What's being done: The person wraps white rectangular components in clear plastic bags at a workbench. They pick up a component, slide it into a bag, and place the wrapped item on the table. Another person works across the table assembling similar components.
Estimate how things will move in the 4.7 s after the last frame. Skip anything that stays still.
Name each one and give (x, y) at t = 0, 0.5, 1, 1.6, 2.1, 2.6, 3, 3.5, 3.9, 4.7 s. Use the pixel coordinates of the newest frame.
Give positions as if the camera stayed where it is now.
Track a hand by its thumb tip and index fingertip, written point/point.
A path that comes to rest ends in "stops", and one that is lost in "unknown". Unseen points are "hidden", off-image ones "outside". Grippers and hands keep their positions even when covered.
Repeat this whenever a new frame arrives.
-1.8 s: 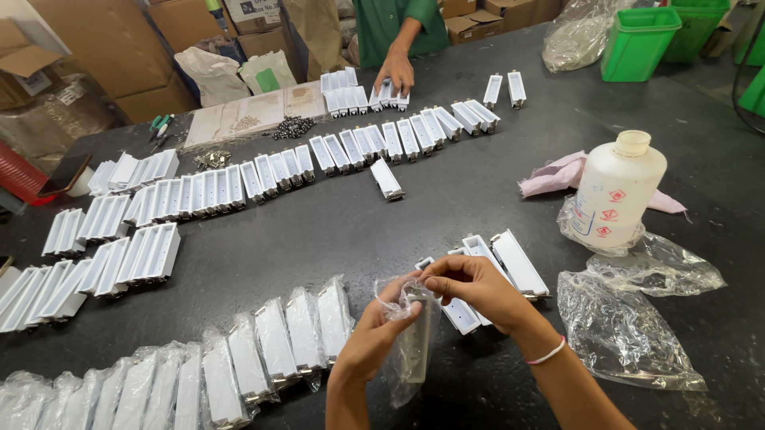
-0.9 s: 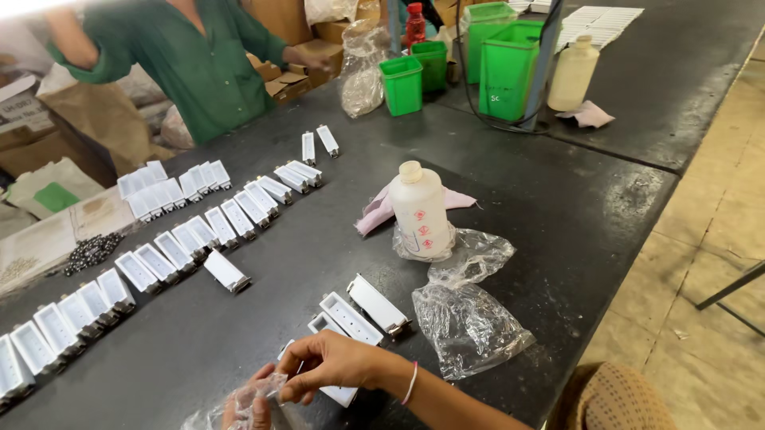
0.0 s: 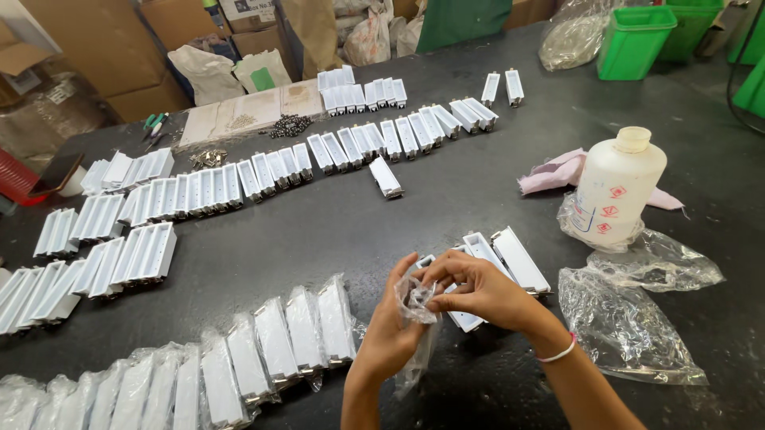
white component in clear plastic bag: (417, 328) (421, 314) (411, 302) (409, 298) (417, 300) (406, 319) stops
left hand: (438, 311)/(415, 253) (441, 311)/(433, 273) (431, 299)/(428, 278) (438, 293)/(438, 274) (435, 315)/(443, 284) (426, 310)/(403, 278) (412, 298)/(400, 288) (416, 304)/(400, 285) (409, 309)/(403, 277) (415, 310)/(409, 286)
right hand: (432, 306)/(422, 288) (434, 302)/(427, 283) (425, 296)/(412, 271) (421, 291)/(412, 272) (425, 288)/(424, 273) (419, 295)/(426, 285) (417, 301)/(422, 290) (419, 302)/(424, 283) (419, 305)/(419, 288) (427, 312)/(418, 283)

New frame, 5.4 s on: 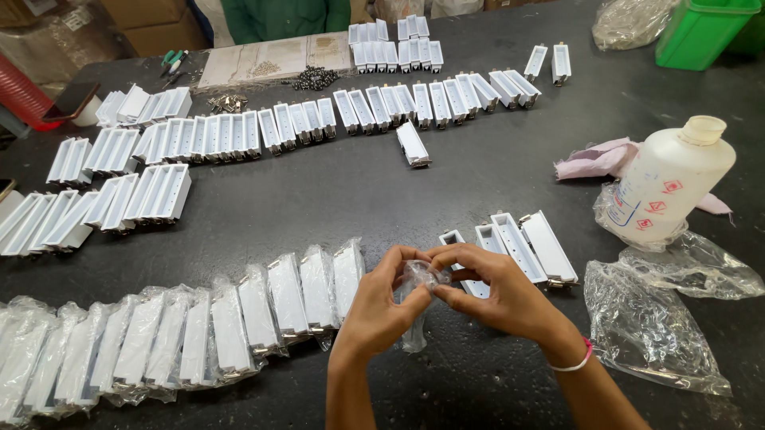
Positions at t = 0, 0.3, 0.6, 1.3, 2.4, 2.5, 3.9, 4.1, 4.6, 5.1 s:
white component in clear plastic bag: (417, 301) (416, 300) (418, 302) (419, 295) (429, 298) (429, 300) (427, 274) (437, 262) (368, 271) (386, 281)
left hand: (431, 288)/(424, 260) (426, 290)/(426, 267) (424, 288)/(425, 262) (434, 265)/(430, 261) (439, 273)/(436, 275) (439, 272)/(437, 274) (458, 280)/(431, 252) (451, 269)/(436, 230) (390, 267)/(366, 236) (413, 261)/(391, 240)
right hand: (441, 295)/(431, 267) (448, 299)/(434, 272) (438, 297)/(429, 271) (440, 274)/(433, 253) (448, 280)/(442, 248) (449, 280)/(438, 252) (450, 264)/(441, 250) (464, 241)/(455, 227) (509, 209)/(505, 204) (466, 241)/(474, 234)

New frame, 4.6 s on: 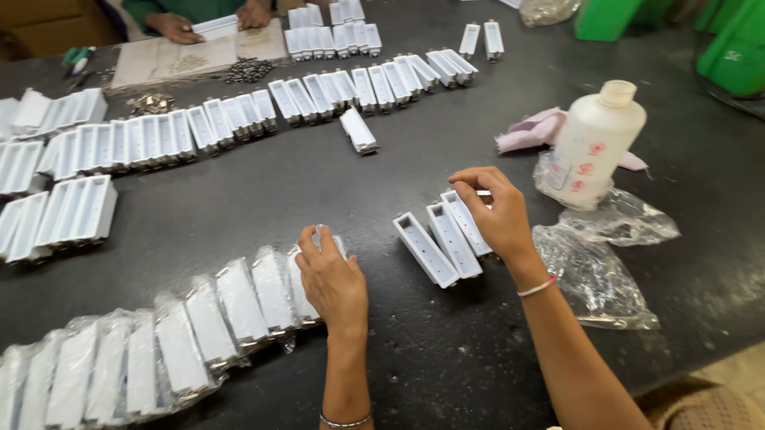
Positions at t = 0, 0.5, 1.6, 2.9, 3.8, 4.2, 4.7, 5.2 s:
white component in clear plastic bag: (325, 265) (348, 279) stops
clear plastic bag: (592, 281) (592, 281) (620, 257) (374, 217) (351, 243) (351, 243) (342, 242) (330, 217)
left hand: (351, 259)/(323, 230) (373, 249)/(349, 231) (433, 224)/(420, 210) (354, 228)/(361, 229) (300, 227)/(314, 237) (299, 229)/(316, 238) (285, 236)/(282, 240) (370, 245)/(360, 226)
right hand: (459, 186)/(455, 182) (422, 222)/(429, 215) (622, 275)/(625, 276) (414, 200)/(414, 199) (403, 224)/(395, 200) (404, 226)/(393, 223) (388, 261)/(381, 201) (372, 268)/(366, 208)

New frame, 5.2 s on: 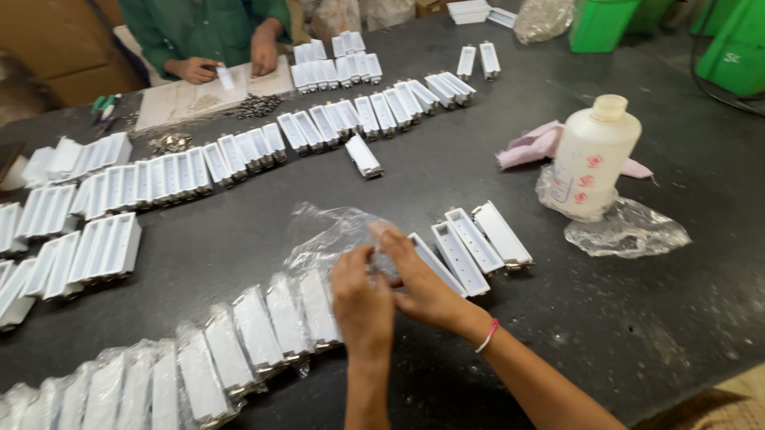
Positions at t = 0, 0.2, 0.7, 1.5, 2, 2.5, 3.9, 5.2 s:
clear plastic bag: (338, 242) (294, 245) (287, 257) (297, 240) (318, 258) (314, 248) (354, 229) (330, 254)
white rectangular component: (435, 268) (430, 273) (419, 269) (398, 270) (400, 250) (394, 271) (364, 232) (328, 260)
left hand: (380, 266)/(370, 248) (328, 270)/(321, 258) (331, 271)/(326, 235) (357, 267)/(358, 229) (354, 264)/(358, 226) (360, 268)/(371, 232) (317, 248)/(302, 245) (326, 255)/(339, 240)
right hand: (384, 289)/(375, 229) (410, 257)/(410, 243) (422, 283)/(427, 269) (412, 263)/(403, 264) (423, 241)/(408, 243) (417, 262)/(396, 263) (394, 260)/(379, 235) (367, 298)/(365, 292)

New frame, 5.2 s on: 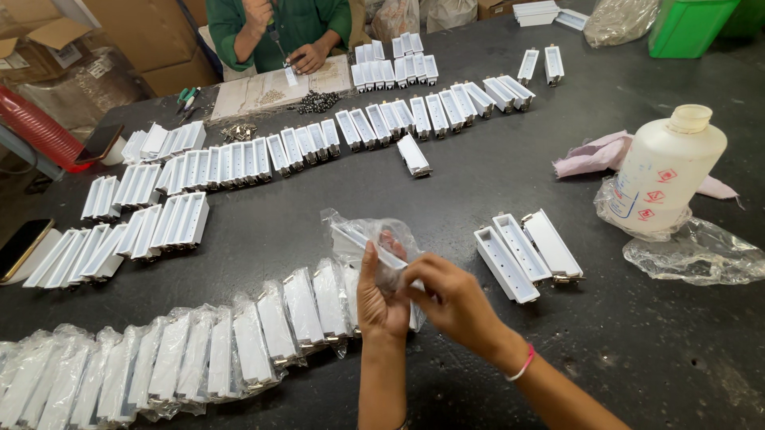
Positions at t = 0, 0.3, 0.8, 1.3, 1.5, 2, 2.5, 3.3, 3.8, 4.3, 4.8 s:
clear plastic bag: (373, 247) (395, 231) (458, 256) (441, 252) (444, 261) (438, 286) (444, 307) (445, 314) (432, 289) (434, 278) (446, 272)
white rectangular component: (373, 251) (395, 243) (451, 263) (442, 264) (443, 283) (447, 300) (453, 312) (457, 323) (447, 305) (439, 299) (448, 287)
left hand: (369, 248)/(382, 235) (370, 256)/(380, 226) (384, 259)/(441, 230) (437, 251)/(429, 235) (442, 255)/(430, 230) (401, 252)/(397, 250) (419, 262)/(417, 254) (434, 266)/(426, 261) (320, 254)/(311, 244) (442, 265)/(446, 245) (480, 299)/(445, 236)
right hand: (405, 293)/(404, 288) (459, 240)/(457, 238) (501, 217)/(505, 211) (485, 224)/(460, 209) (453, 264)/(446, 229) (445, 284)/(435, 249) (435, 301)/(422, 265) (431, 300)/(420, 268) (435, 282)/(429, 257) (454, 264)/(439, 250) (459, 263)/(445, 252)

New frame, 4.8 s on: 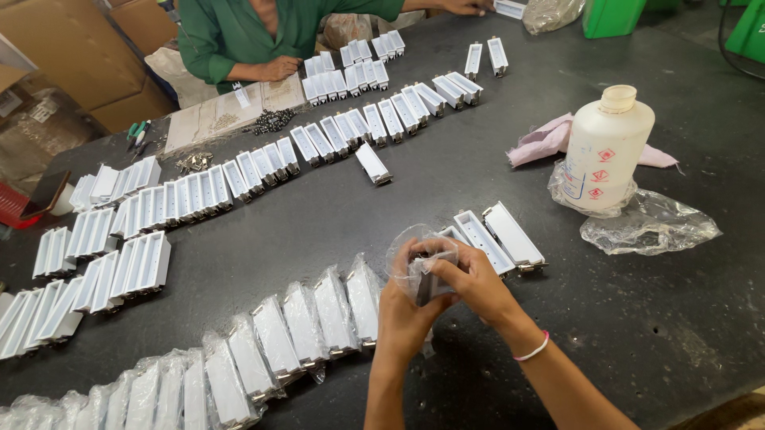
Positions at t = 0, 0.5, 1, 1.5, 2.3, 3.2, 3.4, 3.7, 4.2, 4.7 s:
clear plastic bag: (421, 275) (432, 267) (423, 293) (418, 298) (415, 307) (415, 311) (411, 309) (415, 311) (426, 320) (422, 312)
white rectangular component: (424, 289) (431, 279) (421, 307) (418, 310) (418, 315) (419, 317) (414, 314) (416, 315) (426, 323) (422, 314)
left hand: (457, 297)/(415, 239) (459, 287)/(422, 237) (411, 277)/(403, 268) (398, 285)/(393, 256) (405, 292)/(404, 271) (393, 275)/(391, 271) (389, 273)/(386, 268) (400, 273)/(395, 269) (427, 287)/(429, 279) (415, 277)/(417, 269)
right hand: (431, 264)/(418, 255) (439, 258)/(428, 251) (424, 271)/(424, 272) (419, 281)/(421, 276) (409, 290)/(413, 282) (415, 285)/(405, 267) (417, 283)/(406, 263) (419, 281)/(413, 267) (435, 291)/(421, 279) (424, 283)/(409, 268)

